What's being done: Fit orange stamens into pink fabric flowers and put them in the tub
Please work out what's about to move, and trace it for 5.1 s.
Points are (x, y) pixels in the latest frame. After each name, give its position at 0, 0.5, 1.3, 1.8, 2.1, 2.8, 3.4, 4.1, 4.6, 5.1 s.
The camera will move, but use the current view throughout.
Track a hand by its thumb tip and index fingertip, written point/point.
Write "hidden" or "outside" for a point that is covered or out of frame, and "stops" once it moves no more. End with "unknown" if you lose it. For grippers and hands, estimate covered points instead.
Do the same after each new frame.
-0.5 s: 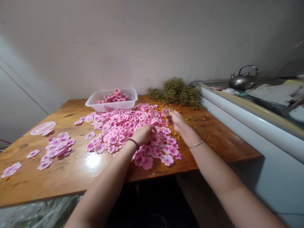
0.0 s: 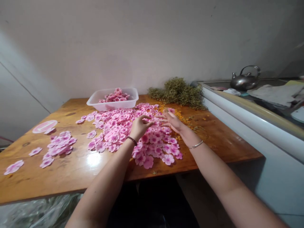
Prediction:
green sprig with pink blossoms: (170, 112) (172, 110) (171, 108) (170, 108) (169, 108) (163, 110) (164, 108) (172, 106) (172, 105) (168, 106)
pink fabric flower: hidden hidden (146, 121) (145, 120) (147, 116) (155, 118) (156, 117) (163, 114) (162, 114) (159, 115)
left hand: (155, 123)/(151, 120) (149, 122)/(149, 123) (149, 122)/(149, 122) (148, 124)/(147, 117) (150, 117)/(143, 113) (156, 119)/(152, 122) (150, 115)/(146, 116) (172, 134)/(171, 137) (162, 119)/(163, 122) (156, 116)/(155, 119)
right hand: (159, 111)/(163, 115) (159, 116)/(170, 116) (159, 116)/(169, 117) (159, 116)/(169, 116) (159, 116)/(168, 117) (154, 120)/(162, 120) (155, 119)/(164, 119) (161, 113)/(169, 115) (161, 113)/(169, 116) (158, 115)/(166, 117)

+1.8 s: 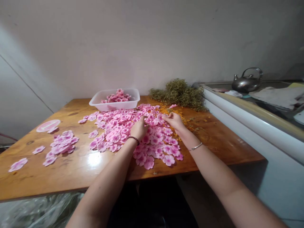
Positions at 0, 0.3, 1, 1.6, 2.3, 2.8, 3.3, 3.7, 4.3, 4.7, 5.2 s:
green sprig with pink blossoms: (171, 109) (170, 110) (164, 111) (165, 110) (174, 107) (173, 106) (169, 107) (169, 107) (170, 106) (168, 112) (168, 114)
pink fabric flower: (146, 120) (148, 116) (156, 119) (157, 118) (164, 115) (163, 115) (160, 116) (160, 116) (160, 116) (161, 116) (157, 114)
left hand: (149, 125)/(148, 118) (151, 118)/(144, 114) (157, 120)/(153, 123) (151, 116)/(147, 117) (173, 136)/(172, 138) (163, 120)/(163, 123) (157, 117)/(156, 120) (156, 118)/(156, 120) (158, 117)/(158, 120) (165, 120)/(155, 112) (158, 114)/(149, 113)
right hand: (160, 117)/(170, 118) (160, 117)/(169, 118) (155, 121)/(163, 121) (156, 120)/(165, 120) (162, 114)/(170, 116) (162, 114)/(170, 117) (159, 116)/(167, 118) (158, 116)/(167, 118) (159, 116)/(167, 116) (160, 117)/(164, 117) (161, 112)/(162, 120)

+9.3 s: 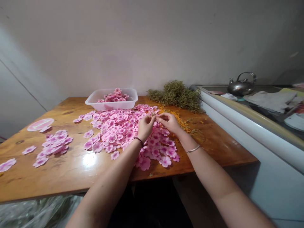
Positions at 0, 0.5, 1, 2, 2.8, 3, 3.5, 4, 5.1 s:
green sprig with pink blossoms: (158, 116) (160, 116) (161, 115) (182, 109) (170, 117) (169, 117) (169, 114) (166, 116) (168, 115)
left hand: (157, 116)/(153, 122) (157, 117)/(154, 124) (158, 117)/(156, 122) (130, 116)/(131, 117) (141, 125)/(141, 128) (143, 126)/(142, 128) (147, 120)/(148, 122) (158, 124)/(160, 126) (166, 133)/(166, 135)
right hand: (156, 119)/(158, 118) (155, 120)/(158, 117) (155, 120)/(160, 121) (166, 110)/(175, 111) (164, 132)/(170, 126) (166, 133)/(168, 128) (159, 123)/(167, 118) (155, 120)/(166, 119) (162, 119)/(166, 118)

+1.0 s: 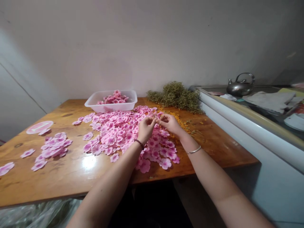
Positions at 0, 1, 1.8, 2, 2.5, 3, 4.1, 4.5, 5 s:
green sprig with pink blossoms: (160, 116) (182, 110) (169, 118) (169, 119) (168, 115) (165, 117) (167, 116) (166, 116) (163, 116)
left hand: (157, 118)/(156, 123) (129, 117)/(130, 118) (141, 126)/(140, 129) (143, 127)/(141, 130) (147, 122)/(148, 123) (158, 126)/(159, 127) (166, 135)/(166, 136) (157, 125)/(156, 125) (155, 125)/(157, 125)
right hand: (155, 121)/(160, 122) (165, 111)/(174, 112) (164, 133)/(169, 127) (166, 134)/(168, 130) (158, 125)/(167, 119) (155, 122)/(165, 120) (161, 121)/(166, 120) (159, 122)/(165, 119) (157, 123)/(162, 120)

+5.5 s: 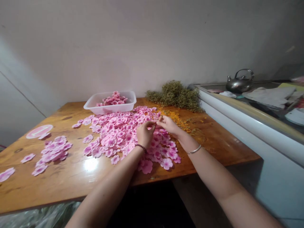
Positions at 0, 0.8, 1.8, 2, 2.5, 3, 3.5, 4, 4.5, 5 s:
green sprig with pink blossoms: (160, 117) (162, 117) (154, 117) stops
pink fabric flower: (156, 122) (156, 122) (152, 117) stops
left hand: (155, 125)/(156, 124) (161, 127)/(151, 117) (153, 117)/(145, 120) (154, 118)/(145, 120) (154, 117)/(144, 121) (154, 118)/(145, 121) (154, 117)/(145, 121) (154, 117)/(144, 120) (155, 117)/(146, 121) (154, 118)/(146, 122)
right hand: (154, 123)/(159, 121) (155, 121)/(160, 120) (155, 118)/(156, 124) (153, 119)/(156, 124) stops

